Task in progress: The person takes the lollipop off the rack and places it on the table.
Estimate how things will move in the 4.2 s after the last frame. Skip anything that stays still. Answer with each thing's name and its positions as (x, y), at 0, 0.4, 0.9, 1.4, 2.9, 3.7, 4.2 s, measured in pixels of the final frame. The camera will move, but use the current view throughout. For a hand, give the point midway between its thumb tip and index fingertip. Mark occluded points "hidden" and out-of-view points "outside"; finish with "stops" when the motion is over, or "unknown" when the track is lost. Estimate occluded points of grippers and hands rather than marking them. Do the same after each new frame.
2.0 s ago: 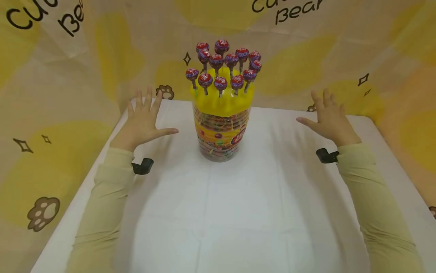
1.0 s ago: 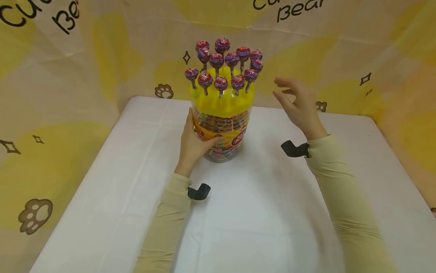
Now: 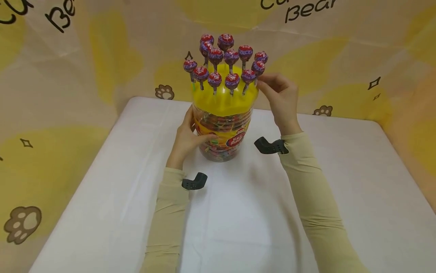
purple-red lollipop with green stick: (261, 60) (261, 60) (262, 58) (277, 69) (258, 137) (256, 139) (254, 138)
right hand: (256, 78) (255, 77) (256, 73) (268, 82) (257, 143) (256, 144) (258, 141)

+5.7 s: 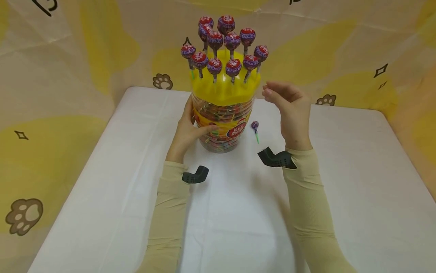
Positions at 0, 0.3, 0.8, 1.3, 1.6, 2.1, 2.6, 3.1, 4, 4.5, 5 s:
purple-red lollipop with yellow stick: (260, 60) (260, 60) (260, 60) (261, 60) (262, 57) (274, 58) (280, 77) (284, 95) (268, 124) (264, 129) (263, 130)
right hand: (265, 85) (261, 79) (256, 71) (255, 71) (257, 67) (265, 66) (272, 84) (277, 101) (264, 128) (262, 133) (262, 133)

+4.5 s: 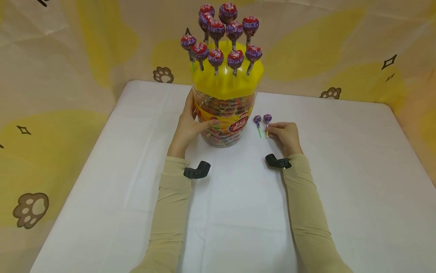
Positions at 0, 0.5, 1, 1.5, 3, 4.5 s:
purple-red lollipop with orange-yellow stick: (251, 61) (251, 61) (251, 61) (251, 61) (252, 62) (273, 63)
right hand: (265, 127) (264, 128) (269, 123) (273, 106) (247, 72) (265, 72)

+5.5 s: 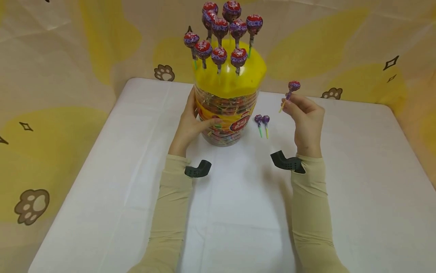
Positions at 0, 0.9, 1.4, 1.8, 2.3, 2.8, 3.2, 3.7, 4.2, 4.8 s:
purple-red lollipop with orange-yellow stick: (290, 93) (281, 109) (277, 119) (274, 124) stops
right hand: (284, 98) (278, 113) (275, 122) (272, 127) (274, 127) (275, 126) (277, 110) (275, 86) (266, 65) (255, 48)

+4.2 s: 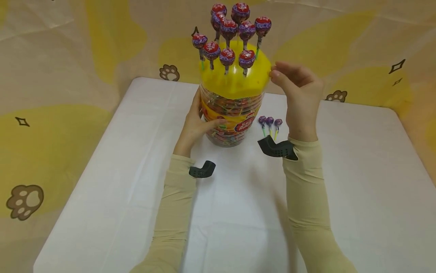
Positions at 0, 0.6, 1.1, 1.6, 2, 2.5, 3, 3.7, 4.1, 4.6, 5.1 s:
purple-red lollipop with green stick: (260, 35) (260, 35) (261, 35) (264, 33) (267, 32) (281, 38) (296, 63) (294, 95) (295, 101) (292, 118) (287, 126)
right hand: (273, 66) (262, 49) (257, 46) (257, 45) (258, 40) (269, 45) (283, 70) (286, 101) (287, 106) (285, 122) (282, 130)

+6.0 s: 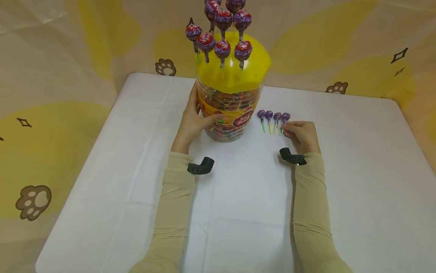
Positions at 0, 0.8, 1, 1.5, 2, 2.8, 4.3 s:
right hand: (282, 126) (282, 126) (283, 124) (286, 110) (289, 93) (251, 72) (243, 60)

